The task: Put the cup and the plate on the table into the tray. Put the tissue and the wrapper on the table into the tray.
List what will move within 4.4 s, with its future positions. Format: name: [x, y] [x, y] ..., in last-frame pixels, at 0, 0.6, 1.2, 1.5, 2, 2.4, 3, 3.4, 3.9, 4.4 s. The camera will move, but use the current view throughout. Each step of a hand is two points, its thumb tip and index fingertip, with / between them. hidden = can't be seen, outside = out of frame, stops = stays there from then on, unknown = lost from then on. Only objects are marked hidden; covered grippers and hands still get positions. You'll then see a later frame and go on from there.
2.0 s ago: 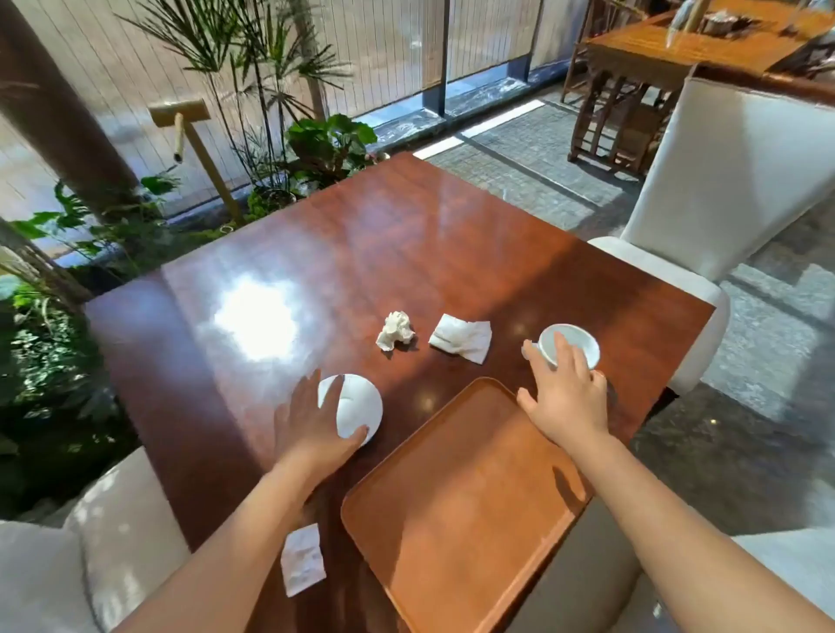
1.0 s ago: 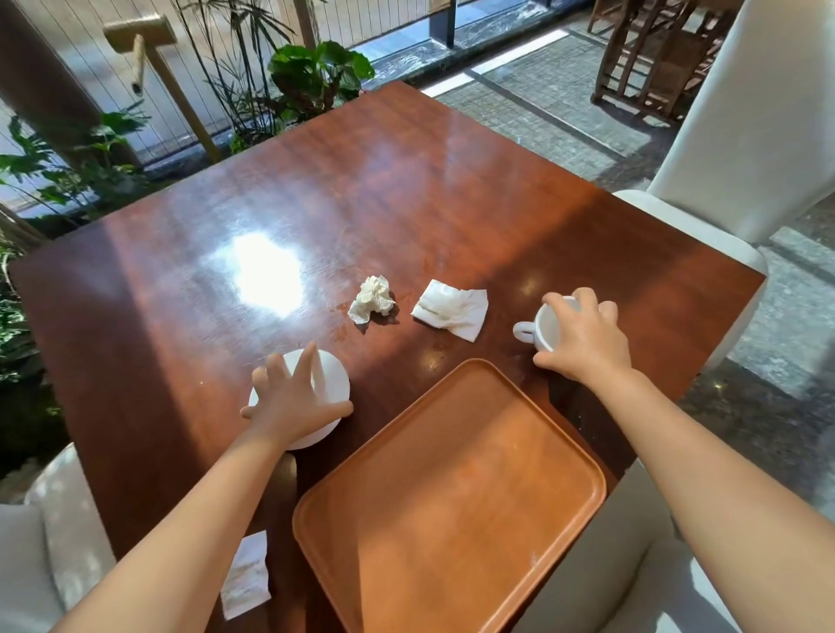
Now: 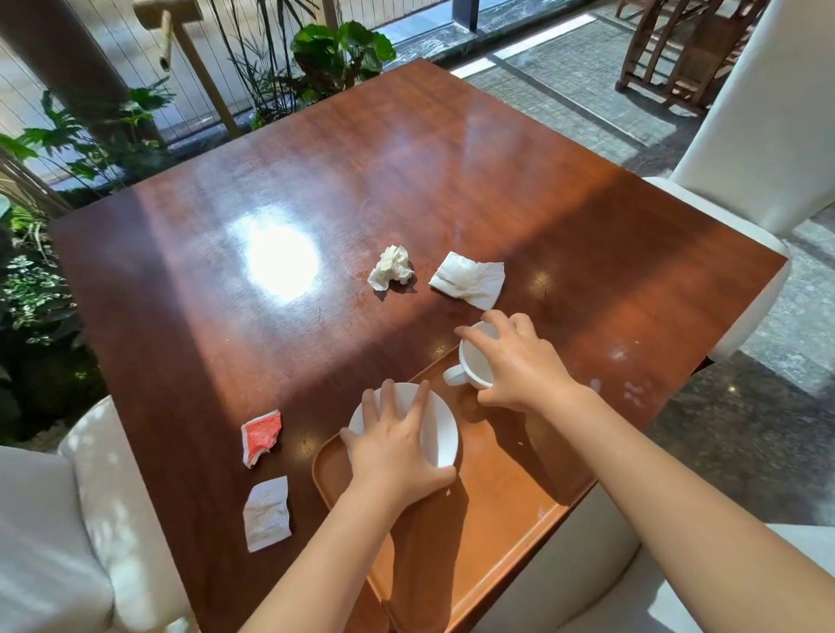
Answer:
crumpled tissue ball: [390, 268] [390, 268] [390, 268] [390, 268] [400, 272] [410, 278] [494, 451] [495, 460] [482, 468] [482, 468]
folded white tissue: [468, 279] [468, 279] [468, 279] [468, 279] [456, 280] [491, 267] [537, 416] [532, 431] [534, 433] [542, 450]
left hand: [451, 462]/[425, 377] [440, 472]/[396, 381] [419, 373]/[391, 330] [391, 289]/[399, 253] [392, 279]/[401, 271] [403, 285]/[408, 272] [484, 499]/[504, 457] [499, 487]/[507, 477] [467, 513]/[480, 467] [280, 553]/[283, 503]
right hand: [481, 392]/[461, 325] [482, 383]/[472, 316] [478, 321]/[478, 272] [471, 284]/[453, 256] [469, 288]/[464, 288] [500, 273]/[497, 266] [560, 444]/[554, 436] [561, 474]/[550, 460] [551, 484]/[545, 457] [326, 496]/[319, 473]

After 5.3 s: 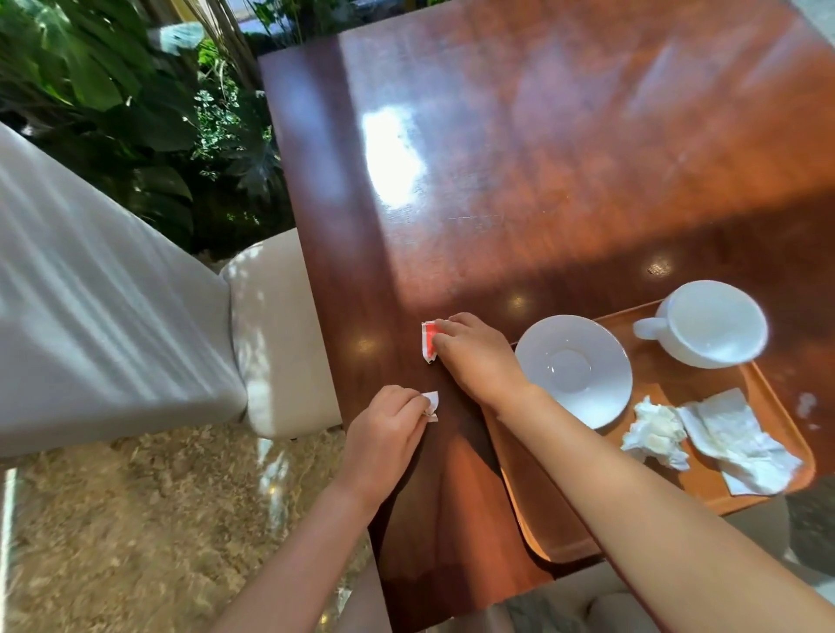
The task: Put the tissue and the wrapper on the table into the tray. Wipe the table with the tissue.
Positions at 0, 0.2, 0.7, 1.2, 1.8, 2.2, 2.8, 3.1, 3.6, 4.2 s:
folded white tissue: [737, 441] [737, 441] [737, 441] [737, 441] [737, 441] [737, 441] [737, 441] [737, 441] [737, 441] [617, 355]
red wrapper: [432, 339] [435, 344] [606, 488] [598, 499] [472, 390] stops
white paper wrapper: [428, 406] [425, 401] [554, 467] [544, 463] [421, 355] stops
orange-brown tray: [639, 427] [639, 427] [639, 427] [639, 427] [639, 427] [601, 413] [512, 348] [505, 341] stops
left hand: [425, 413]/[423, 411] [420, 415]/[420, 408] [546, 479]/[546, 474] [539, 490]/[551, 461] [554, 557]/[538, 540] [519, 516]/[493, 513] [418, 432]/[397, 428] [409, 424]/[397, 415] [601, 522]/[623, 476] [613, 511]/[635, 464]
right hand: [444, 359]/[438, 349] [453, 370]/[446, 363] [641, 506]/[612, 480] [603, 522]/[608, 506] [791, 500]/[793, 460] [741, 494]/[754, 461] [628, 427]/[641, 405] [621, 420]/[637, 394] [600, 383]/[593, 344] [632, 377]/[621, 355]

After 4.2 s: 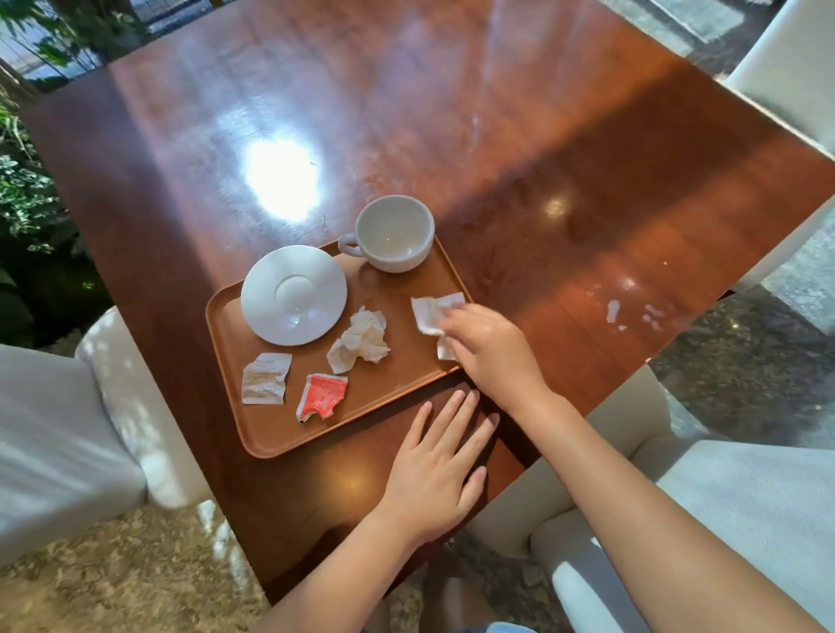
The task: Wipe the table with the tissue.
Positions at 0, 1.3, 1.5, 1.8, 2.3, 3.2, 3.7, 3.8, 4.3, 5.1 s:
folded white tissue: [440, 321] [619, 353] [597, 397] [661, 303] [624, 316] [551, 436] [541, 510] [532, 495] [413, 312] [387, 313]
left hand: [480, 462]/[490, 412] [492, 448]/[503, 395] [493, 447]/[504, 395] [494, 447]/[505, 395] [492, 447]/[503, 395] [493, 445]/[491, 389] [467, 465]/[461, 404] [466, 466]/[461, 404] [446, 476]/[447, 414] [446, 476]/[448, 418]
right hand: [460, 336]/[447, 319] [587, 381]/[585, 339] [567, 431]/[559, 379] [632, 305]/[653, 267] [571, 341]/[579, 293] [551, 457]/[520, 424] [554, 511]/[512, 485] [540, 481]/[507, 446] [432, 316]/[418, 286] [433, 353]/[421, 325]

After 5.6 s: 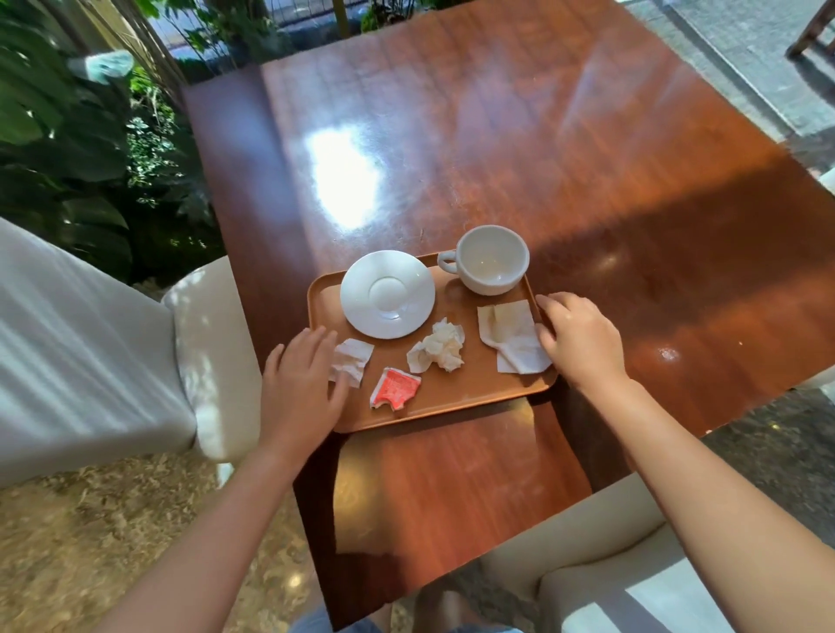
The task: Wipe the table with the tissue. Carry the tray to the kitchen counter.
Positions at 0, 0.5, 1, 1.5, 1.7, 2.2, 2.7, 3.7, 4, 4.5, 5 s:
orange-brown tray: [431, 342] [430, 340] [428, 339] [376, 333] [313, 362] outside outside outside outside outside outside
left hand: [336, 372]/[325, 341] [317, 354]/[307, 345] [305, 353]/[304, 349] [234, 374]/[235, 364] [152, 434]/[152, 421] outside outside outside outside outside unknown
right hand: [544, 325]/[542, 298] [541, 320]/[546, 317] [539, 316]/[532, 308] [498, 288]/[493, 279] [442, 295]/[435, 279] [240, 511]/[205, 554] outside outside outside outside outside

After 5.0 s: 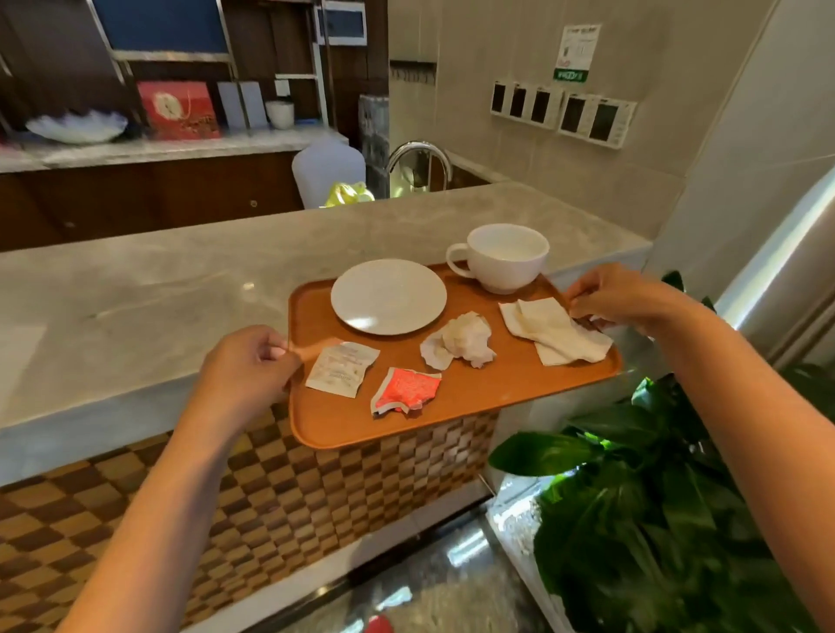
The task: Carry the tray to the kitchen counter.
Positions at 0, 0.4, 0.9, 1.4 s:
orange-brown tray: [446, 352] [419, 265] [405, 250] [400, 251]
left hand: [293, 348]/[298, 351] [309, 262]/[313, 262] [319, 248]/[319, 252] [318, 252]/[317, 252]
right hand: [572, 308]/[557, 311] [512, 234]/[502, 232] [477, 226]/[468, 228] [468, 229]/[461, 231]

